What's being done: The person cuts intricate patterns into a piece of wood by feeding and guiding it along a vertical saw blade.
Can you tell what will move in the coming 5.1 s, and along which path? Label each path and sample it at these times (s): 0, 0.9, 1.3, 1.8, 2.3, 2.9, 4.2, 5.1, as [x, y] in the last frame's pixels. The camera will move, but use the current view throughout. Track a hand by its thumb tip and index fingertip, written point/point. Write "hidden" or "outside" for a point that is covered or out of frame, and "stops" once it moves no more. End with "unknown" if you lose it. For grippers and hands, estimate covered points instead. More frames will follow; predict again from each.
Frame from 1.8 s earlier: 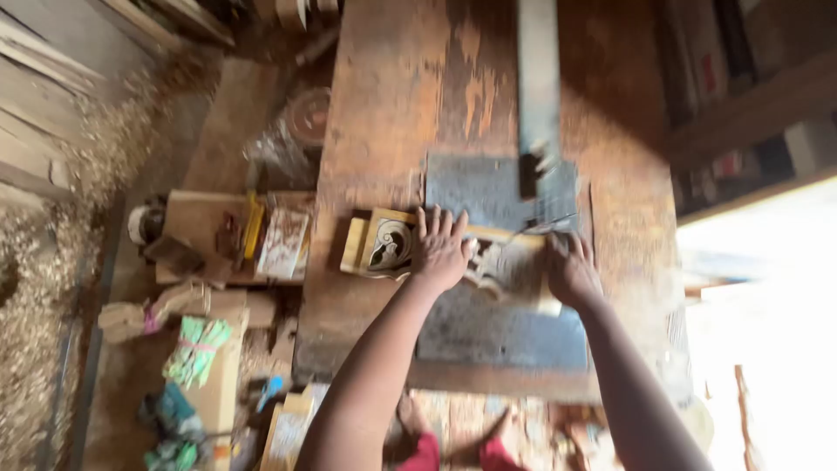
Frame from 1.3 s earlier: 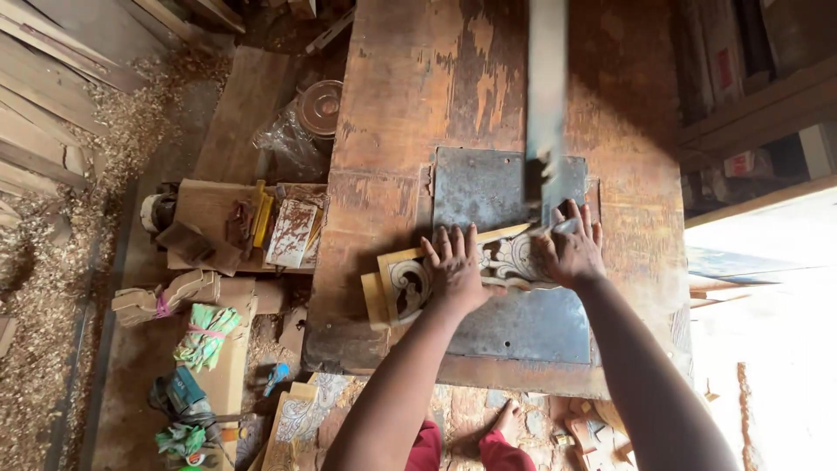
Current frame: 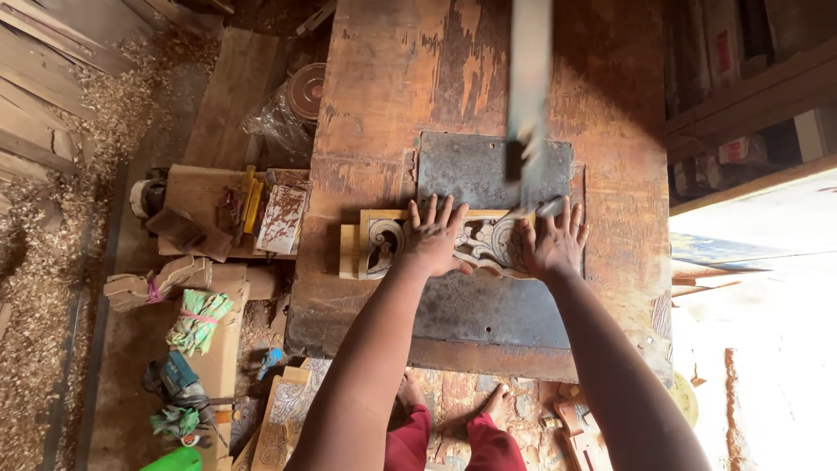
carved wooden panel with floral pattern: [450, 242] [449, 237] [453, 248] [452, 247] [461, 254] [465, 190] [507, 178] [511, 182]
left hand: [474, 275]/[464, 201] [459, 273]/[469, 201] [476, 280]/[460, 209] [485, 274]/[458, 207] [497, 277]/[462, 213] [471, 227]/[448, 199] [478, 261]/[469, 200] [498, 261]/[469, 203]
right hand: [524, 223]/[542, 211] [524, 239]/[551, 224] [523, 222]/[547, 201] [525, 217]/[540, 191] [526, 228]/[528, 196] [507, 257]/[537, 235] [470, 288]/[491, 253] [520, 209]/[519, 184]

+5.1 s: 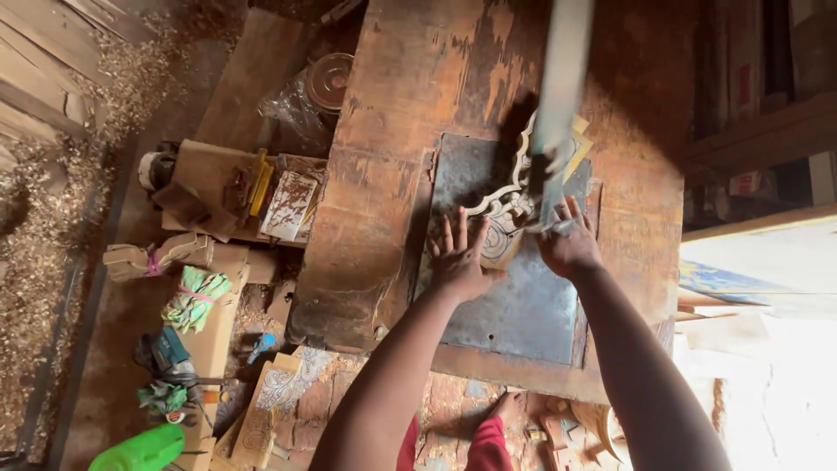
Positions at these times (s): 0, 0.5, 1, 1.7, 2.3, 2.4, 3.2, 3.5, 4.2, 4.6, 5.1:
carved wooden panel with floral pattern: [528, 196] [538, 195] [539, 199] [537, 194] [530, 192] [531, 190] [522, 178] [520, 176] [532, 186] [535, 202] [527, 188]
left hand: [507, 277]/[483, 214] [502, 275]/[489, 211] [502, 280]/[487, 215] [505, 272]/[484, 209] [507, 269]/[479, 208] [507, 268]/[480, 207] [508, 267]/[476, 208] [510, 266]/[474, 209] [511, 278]/[482, 212] [482, 279]/[481, 214] [515, 280]/[474, 218]
right hand: [534, 225]/[536, 199] [536, 231]/[552, 207] [538, 235]/[555, 199] [537, 222]/[548, 194] [538, 216]/[547, 189] [540, 218]/[546, 191] [563, 219]/[562, 196] [552, 217]/[556, 200] [533, 226]/[536, 197] [525, 244]/[539, 208] [534, 224]/[531, 201]

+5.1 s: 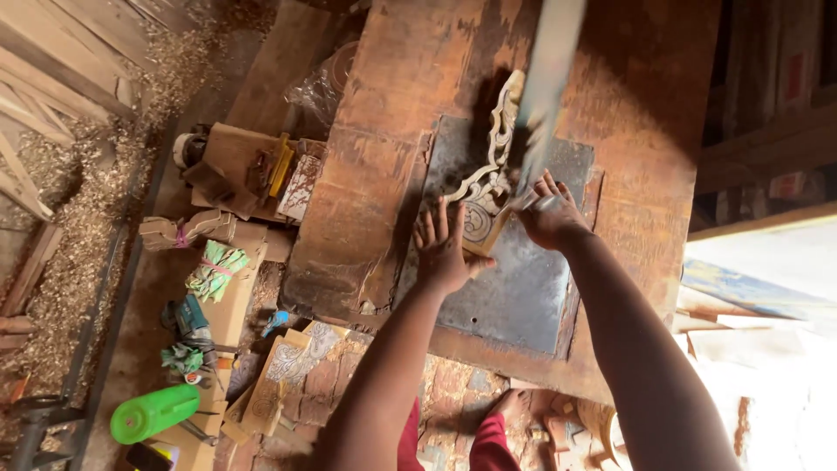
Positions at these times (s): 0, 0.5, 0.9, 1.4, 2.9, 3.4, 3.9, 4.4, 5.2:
carved wooden panel with floral pattern: [511, 171] [492, 161] [486, 157] [486, 155] [488, 149] [489, 155] [494, 179] [527, 211] [518, 264]
left hand: [495, 263]/[458, 201] [506, 257]/[456, 206] [509, 250]/[455, 206] [513, 246]/[456, 203] [509, 246]/[456, 199] [511, 248]/[457, 200] [497, 274]/[455, 214] [438, 226]/[455, 195] [475, 200]/[465, 180]
right hand: [518, 208]/[518, 186] [528, 202]/[513, 191] [530, 178]/[517, 158] [534, 161]/[515, 145] [522, 200]/[511, 181] [522, 196]/[502, 177] [517, 206]/[503, 177] [515, 256]/[533, 232] [512, 318]/[532, 254]

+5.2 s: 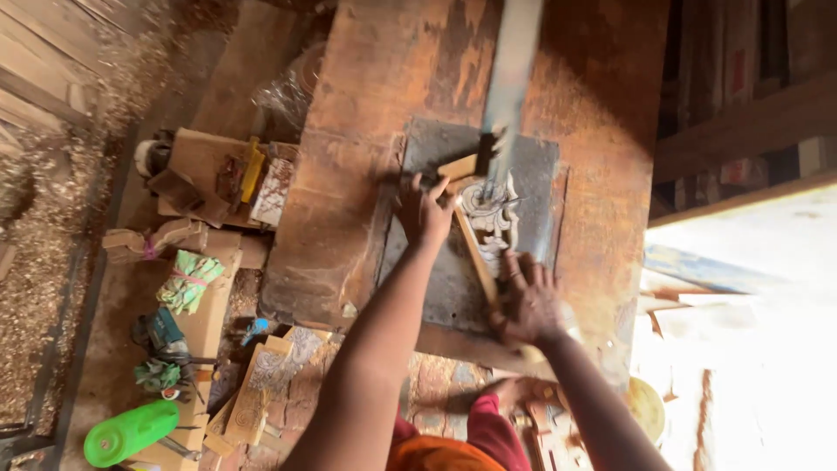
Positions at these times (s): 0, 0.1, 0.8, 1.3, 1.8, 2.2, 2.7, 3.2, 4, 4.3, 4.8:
carved wooden panel with floral pattern: [498, 259] [489, 265] [484, 269] [481, 264] [481, 261] [482, 260] [481, 258] [477, 257] [479, 255] stops
left hand: [454, 197]/[444, 178] [456, 199]/[449, 180] [467, 200]/[451, 200] [471, 193]/[454, 200] [470, 189]/[452, 200] [470, 189]/[452, 199] [472, 186]/[452, 197] [469, 183]/[454, 196] [461, 178]/[454, 195] [462, 179]/[456, 195] [466, 185]/[465, 157]
right hand: [495, 312]/[512, 249] [476, 321]/[498, 259] [449, 317]/[494, 267] [447, 313]/[492, 263] [445, 308]/[492, 259] [444, 307]/[490, 258] [443, 305]/[489, 257] [445, 308]/[489, 258] [444, 305]/[488, 256] [444, 304]/[488, 255] [451, 311]/[490, 256]

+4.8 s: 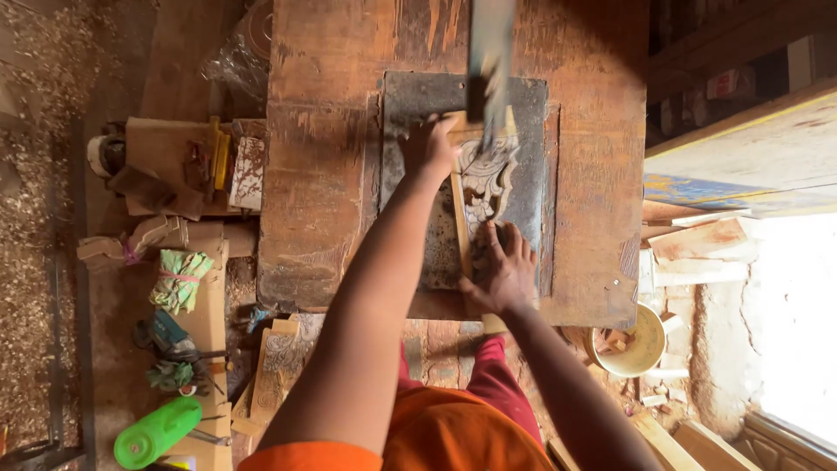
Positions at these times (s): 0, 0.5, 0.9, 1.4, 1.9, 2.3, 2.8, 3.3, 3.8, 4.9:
carved wooden panel with floral pattern: [484, 220] [513, 188] [515, 185] [519, 182] [522, 182] [518, 181] [515, 184] [508, 184] [506, 188] [506, 191]
left hand: [456, 149]/[450, 118] [440, 168]/[410, 128] [438, 177]/[402, 144] [441, 165]/[413, 127] [441, 175]/[409, 138] [438, 167]/[410, 125] [441, 160]/[417, 117] [442, 153]/[425, 107] [443, 152]/[433, 107] [442, 151]/[436, 105]
right hand: [460, 286]/[493, 224] [529, 242]/[515, 185] [532, 233]/[516, 186] [529, 232]/[519, 184] [536, 223]/[519, 172] [531, 226]/[520, 175] [522, 233]/[514, 185] [505, 237]/[512, 185] [499, 240]/[510, 189] [497, 245]/[509, 192]

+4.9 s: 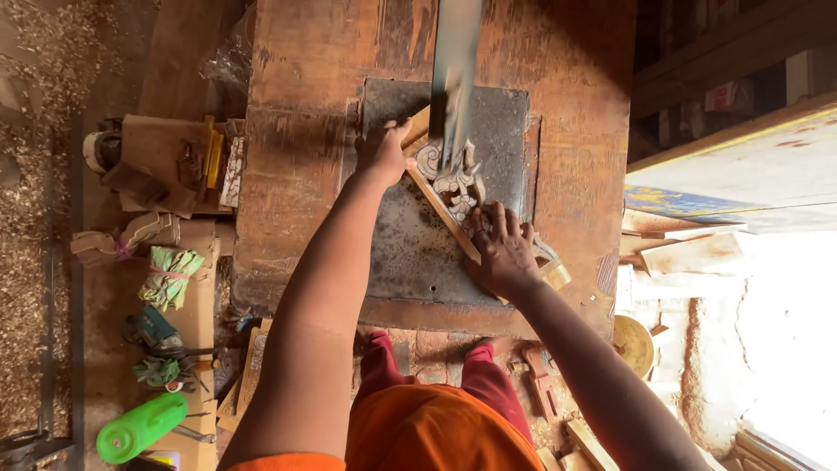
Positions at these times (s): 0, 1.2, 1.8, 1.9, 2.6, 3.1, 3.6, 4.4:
carved wooden panel with floral pattern: [473, 205] [468, 212] [468, 221] [459, 228] [458, 229] [443, 237] [415, 221] [391, 182]
left hand: [411, 163]/[406, 117] [412, 157]/[416, 110] [435, 152]/[425, 111] [441, 146]/[424, 109] [441, 145]/[426, 120] [396, 178]/[395, 167] [428, 254]/[405, 192] [374, 187]/[421, 161]
right hand: [460, 261]/[475, 207] [448, 263]/[469, 213] [440, 282]/[471, 224] [429, 286]/[466, 231] [428, 281]/[466, 228] [419, 272]/[445, 233] [485, 203]/[488, 171] [433, 232]/[478, 204]

